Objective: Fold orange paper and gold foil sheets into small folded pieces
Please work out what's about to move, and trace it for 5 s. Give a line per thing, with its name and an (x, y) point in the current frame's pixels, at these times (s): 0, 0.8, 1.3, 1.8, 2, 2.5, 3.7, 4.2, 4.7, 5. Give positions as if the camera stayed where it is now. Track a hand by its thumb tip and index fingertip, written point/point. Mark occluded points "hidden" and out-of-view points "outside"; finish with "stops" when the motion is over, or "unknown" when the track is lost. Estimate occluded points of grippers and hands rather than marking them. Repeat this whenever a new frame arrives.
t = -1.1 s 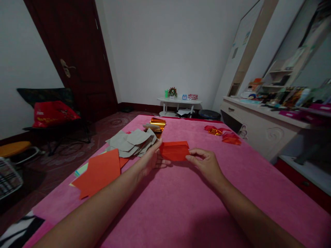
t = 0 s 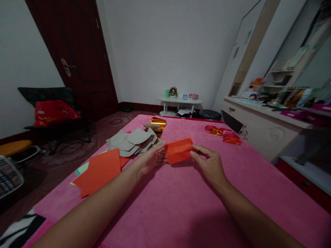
creased orange paper sheet: (179, 151) (190, 189) (186, 186) (178, 181) (178, 183) (186, 158) (180, 160) (182, 161) (179, 160) (179, 158)
left hand: (166, 141)/(173, 150) (182, 170)/(185, 171) (183, 172)/(188, 170) (182, 169)/(184, 170) (182, 169)/(183, 169) (176, 155)/(175, 154) (170, 147)/(168, 143) (177, 155)/(174, 144) (172, 148)/(171, 145) (173, 148)/(172, 146)
right hand: (191, 153)/(189, 146) (196, 169)/(191, 169) (194, 168)/(190, 167) (185, 165)/(182, 164) (183, 165)/(185, 166) (195, 150)/(196, 150) (188, 154)/(188, 153) (190, 152)/(193, 145) (189, 153)/(190, 145) (189, 153)/(191, 143)

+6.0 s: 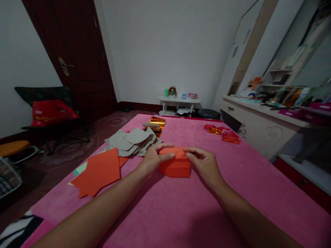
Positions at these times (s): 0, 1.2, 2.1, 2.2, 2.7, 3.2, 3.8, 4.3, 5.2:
creased orange paper sheet: (176, 162) (177, 159) (178, 154) (178, 156) (180, 156) (179, 150) (181, 157) (180, 156) (177, 160)
left hand: (176, 154)/(174, 146) (175, 155)/(174, 148) (174, 151)/(173, 152) (173, 150)/(173, 152) (173, 150)/(167, 144) (166, 152)/(171, 147) (170, 155)/(176, 156) (173, 154)/(176, 153) (170, 149)/(171, 147)
right hand: (186, 154)/(184, 150) (186, 156)/(185, 144) (188, 153)/(190, 150) (189, 153)/(192, 151) (191, 151)/(196, 145) (193, 153)/(194, 148) (201, 156)/(194, 160) (194, 151)/(192, 150) (187, 155)/(190, 142)

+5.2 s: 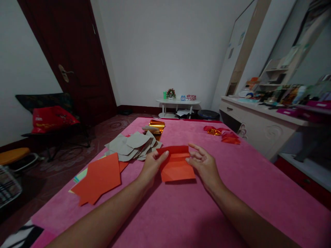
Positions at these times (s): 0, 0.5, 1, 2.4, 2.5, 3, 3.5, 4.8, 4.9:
creased orange paper sheet: (177, 164) (175, 165) (178, 163) (180, 155) (184, 151) (180, 138) (181, 157) (176, 165) (177, 164)
left hand: (170, 153)/(171, 151) (167, 152)/(174, 154) (173, 157)/(175, 153) (169, 154)/(163, 146) (167, 151)/(164, 149) (173, 153)/(185, 159) (169, 154)/(174, 149) (170, 158)/(169, 156) (171, 158)/(169, 155)
right hand: (186, 158)/(189, 144) (184, 159)/(183, 157) (189, 154)/(187, 154) (193, 152)/(193, 147) (194, 150)/(195, 145) (187, 157)/(192, 143) (199, 147)/(198, 146) (186, 160)/(186, 157) (187, 161)/(187, 157)

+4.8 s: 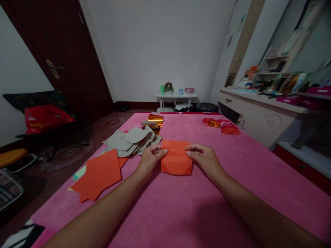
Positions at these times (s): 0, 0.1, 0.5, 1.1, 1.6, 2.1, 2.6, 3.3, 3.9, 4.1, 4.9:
creased orange paper sheet: (176, 158) (177, 157) (179, 156) (178, 158) (181, 156) (182, 160) (179, 162) (178, 163) (179, 161) (182, 161) (179, 150)
left hand: (170, 150)/(168, 149) (171, 151)/(168, 148) (173, 156)/(171, 149) (178, 158)/(177, 152) (181, 161)/(182, 153) (180, 157)/(180, 156) (180, 158)/(178, 154) (178, 157)/(177, 152) (172, 151)/(171, 153) (171, 152)/(167, 157) (164, 150)/(166, 153)
right hand: (187, 152)/(186, 149) (187, 153)/(187, 149) (187, 150)/(189, 140) (185, 153)/(184, 147) (188, 148)/(189, 146) (189, 146)/(189, 147) (188, 148)/(188, 149) (184, 155)/(190, 154) (186, 149)/(189, 147) (188, 151)/(191, 147) (198, 149)/(195, 152)

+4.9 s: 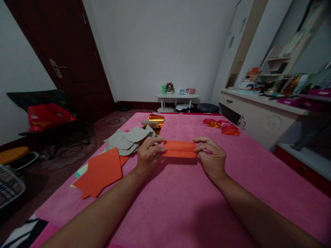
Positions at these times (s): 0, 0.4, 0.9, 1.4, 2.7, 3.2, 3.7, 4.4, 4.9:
creased orange paper sheet: (179, 149) (176, 149) (176, 155) (173, 154) (175, 158) (174, 157) (174, 158) (173, 159) (173, 152)
left hand: (164, 149)/(167, 152) (161, 146)/(162, 146) (167, 147)/(163, 147) (166, 146)/(164, 150) (171, 175)/(176, 159) unknown
right hand: (199, 149)/(195, 152) (194, 147)/(195, 142) (192, 147)/(189, 142) (197, 150)/(192, 142) (188, 165)/(190, 171) (188, 160)/(191, 164) (190, 161)/(191, 164) (184, 161)/(187, 162) (181, 155)/(182, 158)

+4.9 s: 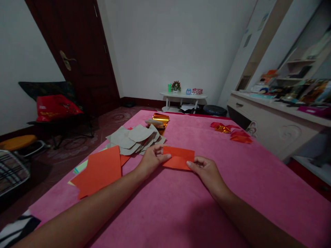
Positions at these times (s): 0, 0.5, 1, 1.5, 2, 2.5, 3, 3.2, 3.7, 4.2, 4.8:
creased orange paper sheet: (178, 158) (183, 160) (183, 160) (185, 160) (180, 156) (178, 157) (177, 163) (182, 163) (184, 169) (189, 157) (186, 159)
left hand: (174, 157)/(172, 149) (179, 159)/(179, 157) (180, 164)/(175, 149) (179, 163)/(177, 159) (174, 156)/(173, 158) (173, 155)/(171, 157) (170, 153)/(171, 153) (175, 161)/(174, 154) (182, 160)/(185, 144) (180, 158)/(184, 159) (178, 157)/(177, 154)
right hand: (187, 162)/(187, 165) (191, 161)/(191, 165) (196, 158)/(199, 170) (199, 158)/(198, 166) (193, 162)/(195, 152) (187, 170)/(190, 156) (191, 168)/(186, 175) (191, 162)/(193, 161) (192, 163)/(190, 157) (191, 165)/(190, 160) (199, 158)/(197, 161)

